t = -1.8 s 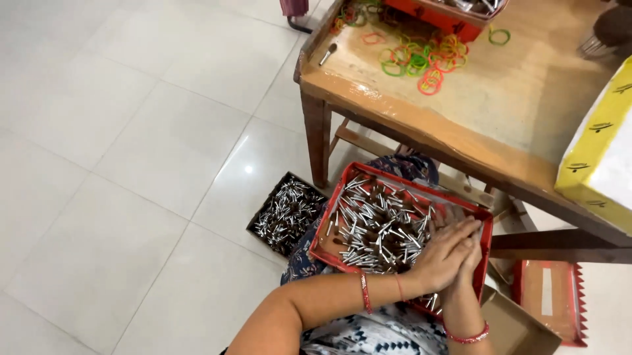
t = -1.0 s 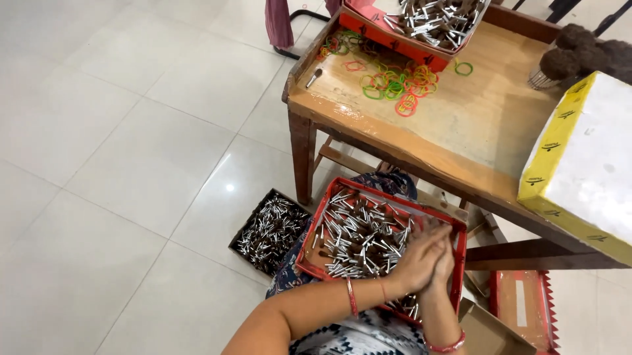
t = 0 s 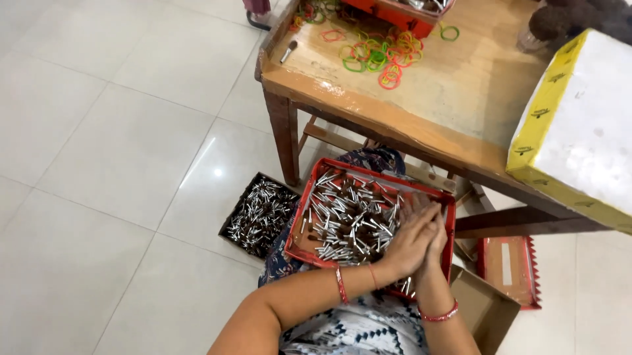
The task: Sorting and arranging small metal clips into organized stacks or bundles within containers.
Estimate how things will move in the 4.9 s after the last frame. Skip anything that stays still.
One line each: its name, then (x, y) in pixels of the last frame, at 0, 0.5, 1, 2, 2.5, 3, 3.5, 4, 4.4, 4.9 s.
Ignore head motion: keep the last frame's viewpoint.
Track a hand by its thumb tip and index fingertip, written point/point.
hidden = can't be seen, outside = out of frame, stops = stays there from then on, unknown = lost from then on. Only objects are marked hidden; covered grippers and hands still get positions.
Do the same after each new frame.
handful of metal-ferrule brush heads: (421, 243) (418, 243) (426, 237) (420, 236) (417, 231) (417, 231) (406, 232) (404, 232) (411, 241) (417, 242)
left hand: (429, 215)/(434, 195) (424, 214)/(430, 196) (433, 212)/(436, 191) (434, 212)/(438, 190) (431, 205)/(437, 185) (433, 208)/(440, 187) (422, 206)/(432, 188) (418, 203)/(427, 188) (420, 217)/(430, 202) (425, 216)/(438, 202)
right hand: (436, 213)/(421, 191) (431, 214)/(417, 193) (439, 208)/(424, 184) (437, 208)/(419, 192) (431, 205)/(417, 193) (437, 209)/(420, 194) (441, 211)/(421, 199) (433, 213)/(416, 205) (440, 214)/(413, 192) (440, 217)/(418, 194)

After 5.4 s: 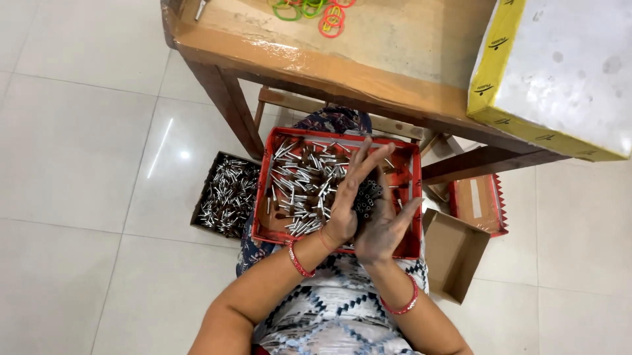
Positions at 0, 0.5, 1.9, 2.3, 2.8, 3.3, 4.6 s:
red cardboard tray: (338, 192) (338, 192) (338, 192) (340, 181) (264, 182) (140, 198) (198, 170)
handful of metal-ferrule brush heads: (366, 198) (371, 204) (390, 199) hidden hidden hidden hidden
left hand: (356, 180)/(385, 148) (359, 196)/(383, 151) (397, 174)/(402, 152) (278, 168)/(271, 145) (195, 194)/(214, 189) (86, 232)/(90, 219) (210, 196)/(189, 180)
right hand: (421, 198)/(376, 167) (424, 202)/(379, 171) (423, 171)/(392, 164) (425, 184)/(435, 168) (358, 170)/(362, 149) (298, 147)/(295, 141) (330, 165)/(327, 160)

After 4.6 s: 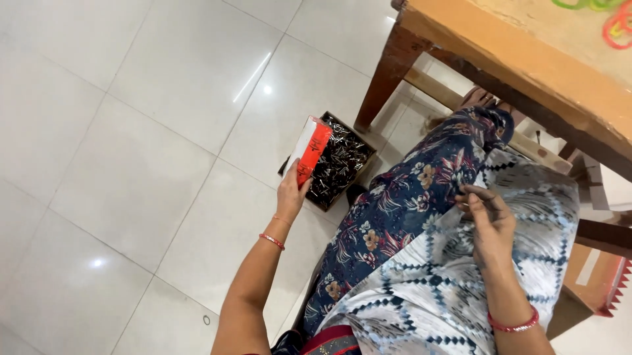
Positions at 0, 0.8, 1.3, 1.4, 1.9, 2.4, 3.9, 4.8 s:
red cardboard tray: (310, 151) (303, 131) (305, 129) (334, 154) (444, 224) (440, 232) stops
left hand: (310, 179)/(297, 157) (297, 157)/(284, 135) (188, 108)/(199, 82) (238, 128)/(247, 114) (421, 153)/(418, 131) outside outside (613, 24)/(622, 6)
right hand: (473, 197)/(467, 189) (507, 223)/(503, 213) (548, 252)/(541, 242) (574, 256)/(567, 244) outside outside outside outside

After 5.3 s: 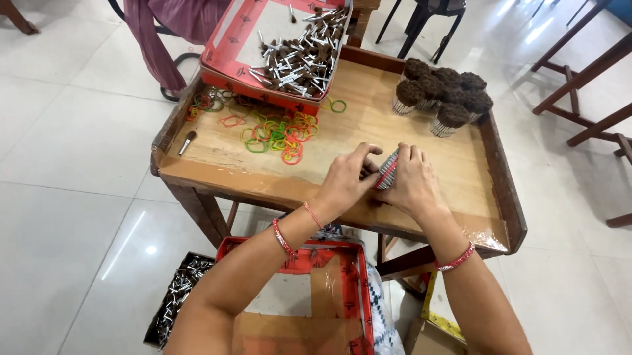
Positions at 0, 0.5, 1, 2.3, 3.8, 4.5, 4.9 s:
large bundle of brush heads: (387, 172) (374, 173) (390, 175) (381, 180) (368, 163) (365, 146) (358, 143)
left hand: (378, 175)/(379, 154) (366, 176)/(370, 133) (265, 129)/(260, 122) (276, 149)/(268, 139) (273, 135)/(272, 119) (272, 173)/(276, 162) (239, 237)/(244, 230)
right hand: (377, 195)/(404, 145) (369, 191)/(387, 148) (378, 197)/(404, 142) (370, 200)/(396, 145) (361, 183)/(380, 131) (340, 179)/(378, 118) (339, 170)/(368, 131)

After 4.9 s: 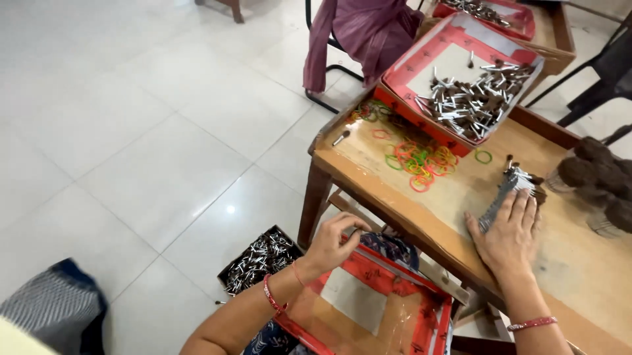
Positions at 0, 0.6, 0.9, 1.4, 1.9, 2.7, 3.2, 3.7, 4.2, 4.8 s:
red cardboard tray: (365, 306) (372, 305) (370, 302) (371, 307) (370, 309) (367, 307) (380, 288) stops
large bundle of brush heads: (510, 197) (520, 199) (523, 187) (524, 185) (524, 185) (524, 195) stops
handful of metal-ferrule brush heads: hidden hidden hidden hidden hidden (533, 231) (399, 305) (397, 265) (405, 276) (411, 278)
left hand: (358, 233)/(365, 228) (327, 252)/(334, 248) (325, 253)/(332, 249) (313, 268)/(325, 241) (315, 268)/(327, 255) (325, 265)/(327, 238) (398, 323)/(430, 295) (385, 237)/(400, 241) (409, 249)/(416, 244) (427, 260)/(432, 245)
right hand: (469, 215)/(518, 190) (478, 231)/(511, 202) (482, 223)/(508, 200) (482, 220)/(501, 201) (497, 218)/(508, 199) (533, 218)/(533, 212) (399, 288)/(397, 267) (423, 256)/(402, 242) (419, 268)/(406, 250) (426, 264)/(412, 249)

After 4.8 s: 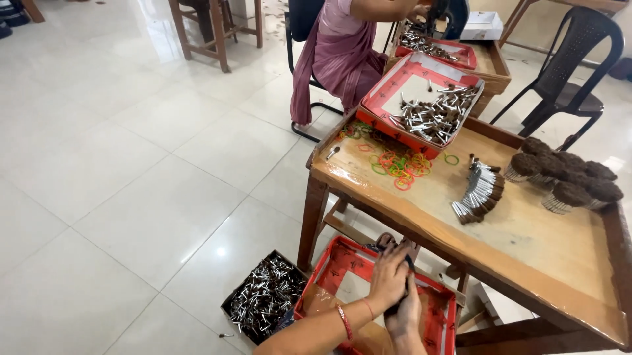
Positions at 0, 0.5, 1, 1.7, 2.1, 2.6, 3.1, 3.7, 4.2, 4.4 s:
handful of metal-ferrule brush heads: (401, 291) (402, 296) (403, 297) (406, 314) (417, 319) (421, 324) (420, 324) (410, 317) (408, 318) (416, 327)
left hand: (413, 269)/(415, 256) (415, 270)/(418, 261) (417, 272)/(419, 262) (420, 280)/(423, 265) (421, 288)/(428, 274) (424, 292)/(429, 279) (427, 296)/(431, 281) (423, 282)/(425, 268) (423, 284)/(427, 271) (418, 276)/(421, 265)
right hand: (413, 276)/(399, 264) (418, 278)/(397, 266) (415, 278)/(400, 265) (422, 288)/(407, 273) (426, 288)/(412, 273) (430, 291)/(415, 278) (430, 293)/(416, 275) (428, 294)/(415, 279) (427, 296)/(414, 279) (431, 299)/(419, 282)

